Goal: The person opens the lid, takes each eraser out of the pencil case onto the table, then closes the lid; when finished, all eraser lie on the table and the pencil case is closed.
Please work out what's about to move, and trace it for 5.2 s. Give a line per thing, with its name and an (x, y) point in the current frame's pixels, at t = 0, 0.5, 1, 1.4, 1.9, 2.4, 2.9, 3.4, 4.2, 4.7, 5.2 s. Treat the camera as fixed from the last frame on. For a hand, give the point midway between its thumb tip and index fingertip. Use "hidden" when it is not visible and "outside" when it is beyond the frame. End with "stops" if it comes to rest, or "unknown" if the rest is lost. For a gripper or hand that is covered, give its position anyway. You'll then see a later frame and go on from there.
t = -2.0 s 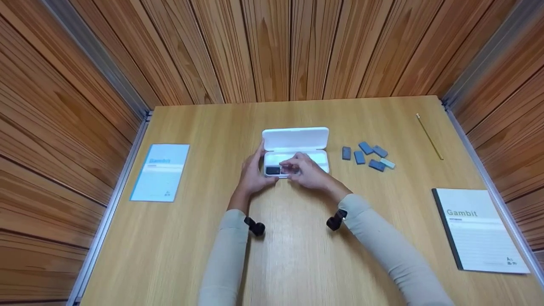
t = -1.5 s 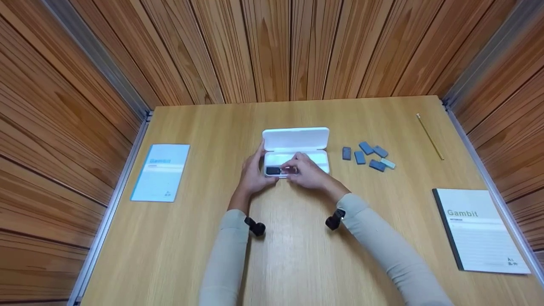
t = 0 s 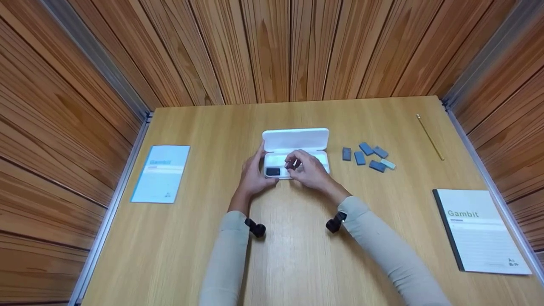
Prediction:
pink eraser: (291, 164) (300, 161) (312, 157) (326, 151) (340, 145) (344, 141) stops
right hand: (291, 167) (296, 160) (309, 157) (324, 151) (338, 145) (344, 139) (345, 137) (345, 139) (341, 145) (333, 152) (322, 154)

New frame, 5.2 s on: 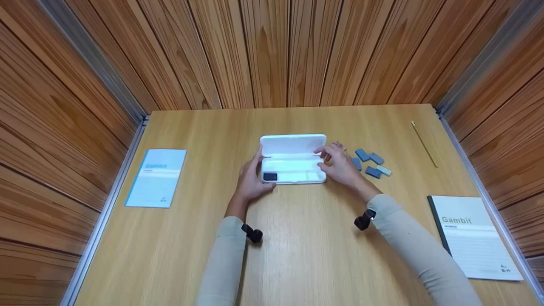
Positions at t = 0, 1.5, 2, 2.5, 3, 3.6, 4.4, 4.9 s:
right hand: (319, 159) (284, 170) (282, 175) (277, 180) (273, 178) (274, 179) (278, 173) (282, 171)

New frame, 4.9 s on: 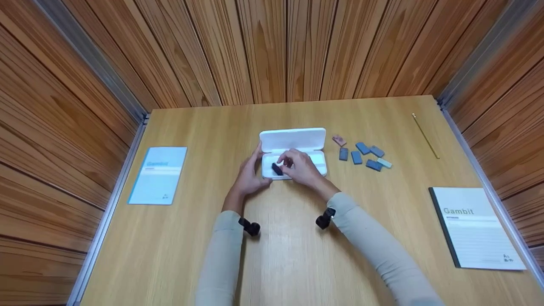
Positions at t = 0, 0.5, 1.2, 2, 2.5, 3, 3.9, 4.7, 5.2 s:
black eraser: (277, 169) (272, 172) (271, 172) (273, 172) (274, 172) (280, 172) (288, 171) (287, 164) (298, 162)
right hand: (282, 166) (277, 170) (277, 172) (273, 175) (274, 176) (282, 177) (285, 177) (289, 167) (300, 164)

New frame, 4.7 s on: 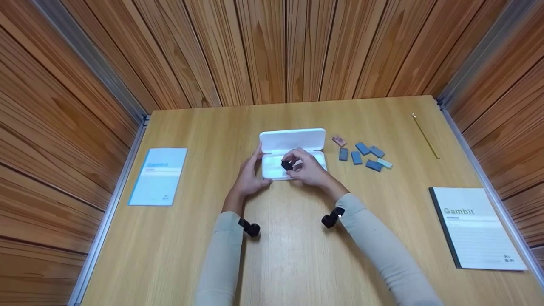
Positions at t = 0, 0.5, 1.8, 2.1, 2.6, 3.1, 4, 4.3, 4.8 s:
black eraser: (287, 165) (298, 163) (344, 168) (342, 169) (341, 170) (341, 170) (341, 170) hidden hidden
white pencil case with hinged lid: (292, 152) (292, 152) (292, 152) (292, 152) (292, 152) (292, 152) (294, 161) stops
right hand: (289, 167) (299, 165) (346, 170) (346, 170) (343, 157) (333, 137) (325, 152) (320, 162) (319, 171)

